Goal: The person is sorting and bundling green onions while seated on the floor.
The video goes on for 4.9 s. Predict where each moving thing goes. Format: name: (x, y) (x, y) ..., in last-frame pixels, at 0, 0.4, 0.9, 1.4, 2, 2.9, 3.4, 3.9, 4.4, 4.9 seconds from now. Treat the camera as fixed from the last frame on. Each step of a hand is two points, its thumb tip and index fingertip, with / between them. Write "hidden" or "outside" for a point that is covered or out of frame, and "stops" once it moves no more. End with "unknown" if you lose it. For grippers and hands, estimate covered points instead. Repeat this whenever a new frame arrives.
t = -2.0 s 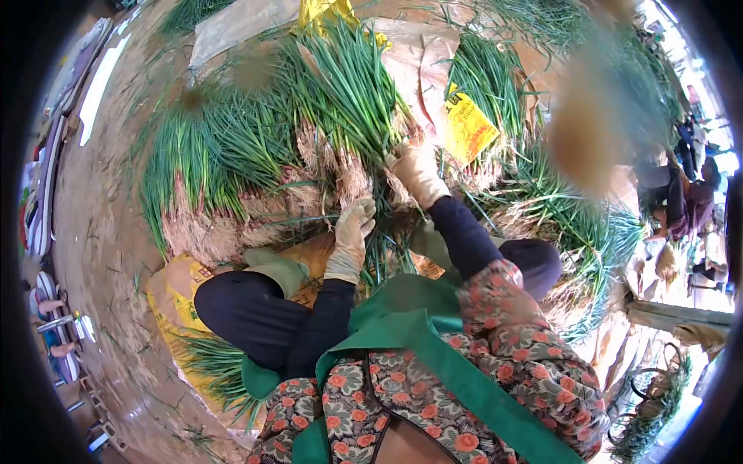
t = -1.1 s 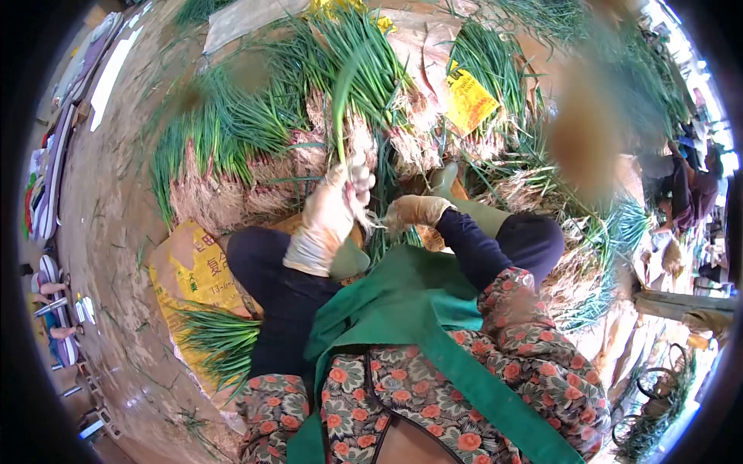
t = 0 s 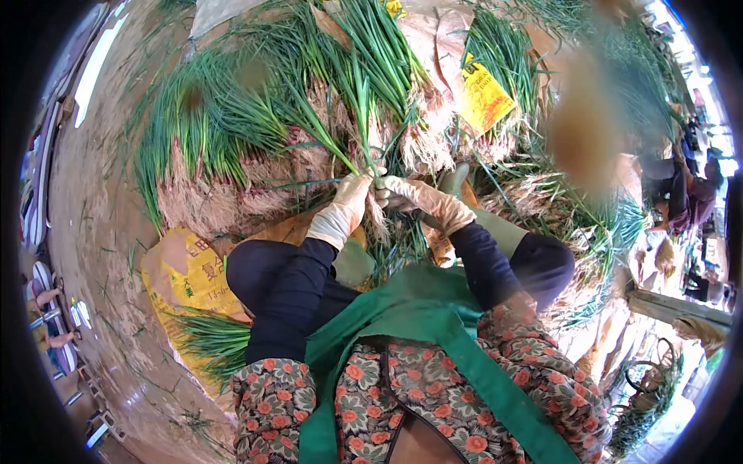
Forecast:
bunch of sorted green onions: (358, 155) (360, 158) (362, 155) (343, 146) (356, 155) (341, 149) (349, 155) (342, 151) (351, 155) (352, 154)
left hand: (371, 171)/(380, 171) (381, 177)/(384, 180) (373, 171)/(377, 178) (361, 157)/(375, 163) (376, 175)/(383, 176) (361, 161)/(363, 171) (371, 174)/(370, 170) (364, 168)/(360, 166) (370, 168)/(372, 166) (369, 171)/(373, 169)
right hand: (390, 179)/(384, 199) (394, 154)/(390, 158) (387, 161)/(393, 160) (418, 145)/(423, 145) (380, 163)/(377, 167) (401, 170)/(404, 162) (381, 198)/(382, 188) (388, 191)/(389, 194) (381, 182)/(381, 183) (379, 188)/(382, 192)

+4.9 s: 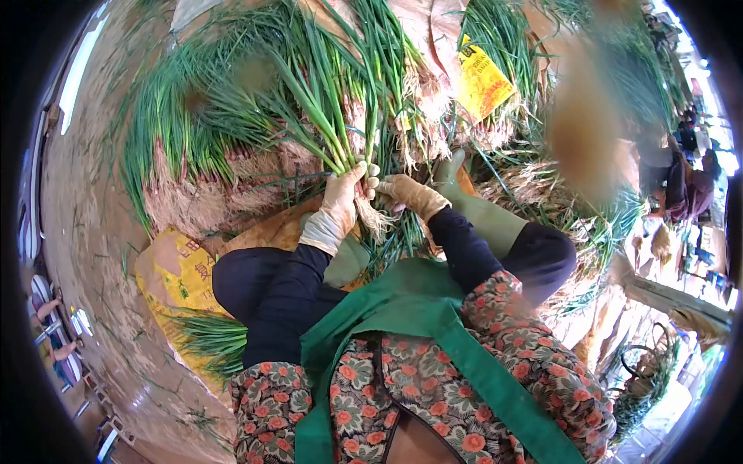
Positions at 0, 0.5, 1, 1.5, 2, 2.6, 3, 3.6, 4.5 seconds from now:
bunch of sorted green onions: (341, 148) (337, 139) (342, 148) (333, 141) (340, 146) (346, 146) (324, 127) (347, 147) (329, 124)
left hand: (361, 166)/(365, 164) (346, 151)/(361, 156) (366, 169)/(366, 162) (351, 157)/(363, 150) (368, 163)/(372, 161) (367, 168)/(376, 170) (337, 147)/(350, 146) (375, 170)/(376, 172) (352, 142)/(360, 138)
right hand: (372, 182)/(376, 185) (381, 198)/(388, 197) (376, 191)/(372, 183) (398, 146)/(401, 144) (390, 182)/(384, 175) (395, 147)/(388, 159) (394, 176)/(390, 169) (395, 175)/(383, 181) (409, 196)/(407, 193)

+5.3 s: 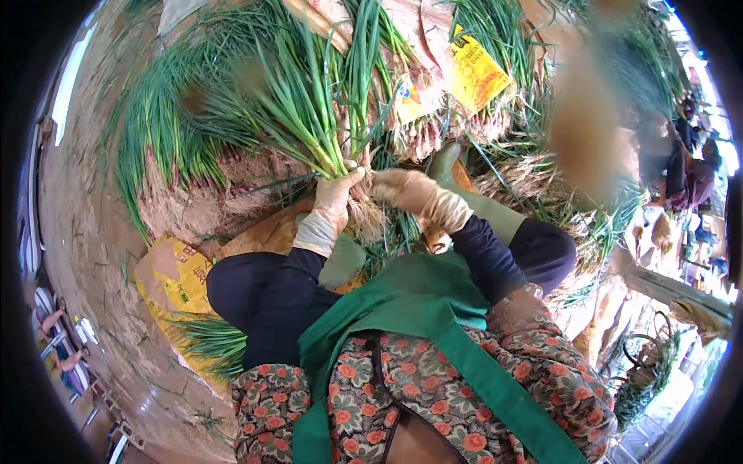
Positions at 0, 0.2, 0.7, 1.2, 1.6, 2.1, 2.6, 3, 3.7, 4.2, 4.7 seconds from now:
bunch of sorted green onions: (325, 148) (335, 148) (331, 149) (335, 147) (330, 151) (325, 141) (337, 147) (337, 147) (317, 139) (321, 143) (308, 127)
left hand: (360, 172)/(355, 167) (376, 178)/(371, 173) (361, 166)/(365, 171) (366, 170)/(369, 174) (357, 174)/(356, 175) (354, 161)/(364, 152) (368, 172)/(368, 170) (364, 170)/(367, 172) (354, 162)/(358, 159) (360, 167)/(366, 166) (341, 145)/(356, 147)
right hand: (379, 185)/(380, 173) (365, 149)/(373, 151) (421, 110)/(424, 126) (368, 158)/(364, 161) (352, 162)/(356, 162) (389, 158)/(387, 163) (363, 152)/(360, 156) (357, 132)/(354, 138) (374, 148)/(378, 144) (361, 152)/(359, 158) (383, 94)/(392, 96)

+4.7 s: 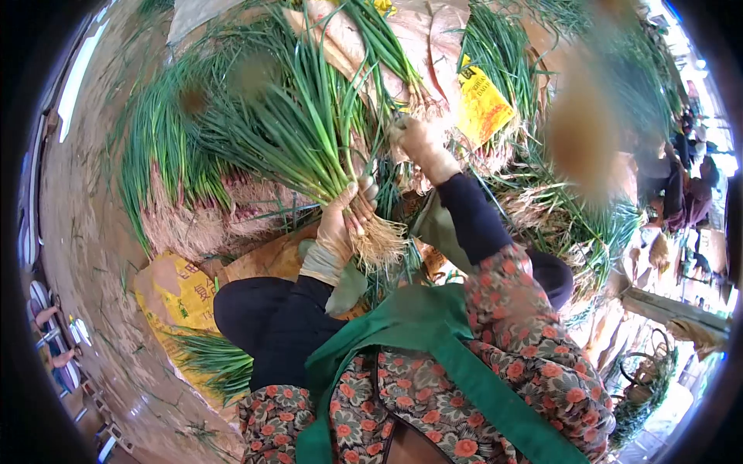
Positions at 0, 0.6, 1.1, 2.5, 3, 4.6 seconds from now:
bunch of sorted green onions: (319, 162) (343, 177) (342, 168) (316, 154) (316, 164) (316, 227)
left hand: (352, 183)/(365, 184) (372, 201)/(384, 200) (377, 201)/(383, 204) (352, 180)/(358, 189) (350, 182)/(358, 190) (345, 238)/(356, 253)
right hand: (392, 130)/(401, 131) (393, 191)/(391, 182) (522, 182)/(524, 173) (418, 124)/(422, 121) (404, 147)/(407, 135) (403, 194)/(394, 199)

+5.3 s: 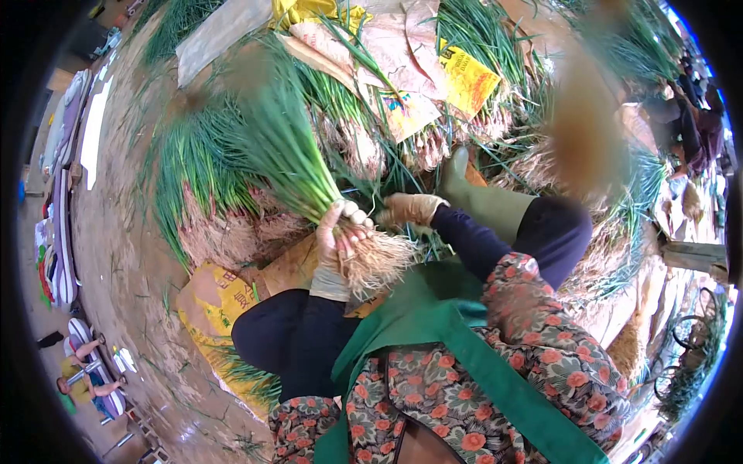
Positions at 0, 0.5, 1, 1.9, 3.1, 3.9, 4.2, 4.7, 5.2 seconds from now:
bunch of sorted green onions: (304, 180) (304, 176) (321, 194) (199, 233) (175, 365) (247, 320) stops
pale pink woven sack: (385, 52) (385, 52) (385, 52) (385, 52) (385, 52) (369, 36) (357, 23) (293, 51) (279, 94)
left hand: (337, 202)/(345, 210) (343, 194)/(356, 190) (359, 203)/(368, 210) (211, 244)/(213, 215) (186, 346)/(190, 339) (284, 351)/(286, 344) (224, 264)/(231, 248) (196, 143)/(204, 137) (157, 198)/(170, 193)
right hand: (385, 212)/(385, 204) (379, 145)/(378, 141) (358, 169)/(352, 179) (425, 235)/(426, 237) (433, 243)/(424, 239) (399, 93)/(402, 73) (383, 40)/(380, 44) (293, 123)/(277, 120) (305, 35)/(309, 32)

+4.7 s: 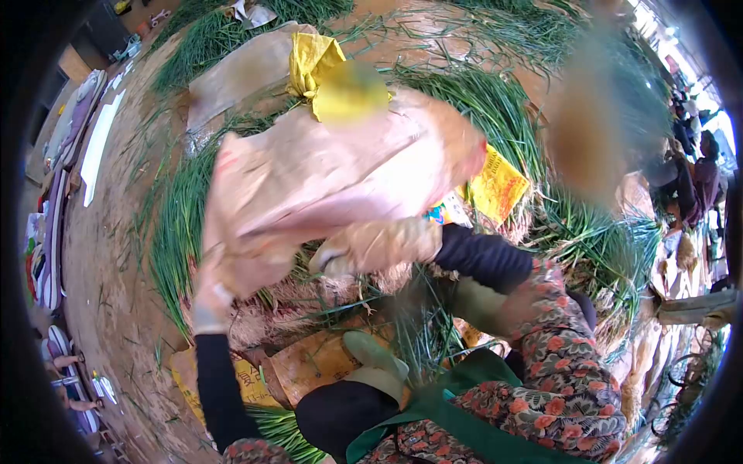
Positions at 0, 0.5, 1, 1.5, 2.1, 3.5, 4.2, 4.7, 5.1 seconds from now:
pale pink woven sack: (342, 168) (311, 200) (361, 153) (325, 179) (210, 185) (200, 225) stops
crumpled yellow sack: (331, 77) (326, 80) (244, 173) (168, 217) (182, 256) (213, 284) stops
beige sack with rainbow print: (443, 213) (443, 213) (443, 213) (443, 213) (443, 213) (303, 230) (320, 234) (314, 236) (314, 236)
yellow printed sack: (497, 186) (497, 186) (497, 186) (497, 186) (497, 186) (497, 186) (436, 161) (431, 112) (409, 119)
thick bunch of green onions: hidden hidden hidden hidden hidden (399, 194) (399, 194) (399, 194) (376, 205)
left hand: (217, 252)/(225, 242) (168, 291)/(180, 284) (196, 223)/(213, 217) (153, 250)/(166, 252) (174, 232)/(182, 227) (267, 269)/(280, 260) (277, 259)/(270, 253) (370, 227)/(376, 224) (362, 200)/(374, 196)
right hand: (341, 263)/(321, 253) (336, 116)/(339, 112) (266, 246)/(268, 239) (365, 208)/(350, 181) (242, 251)/(234, 245) (285, 251)/(279, 237) (462, 196)/(462, 194) (468, 141)/(460, 135) (501, 276)/(495, 270)

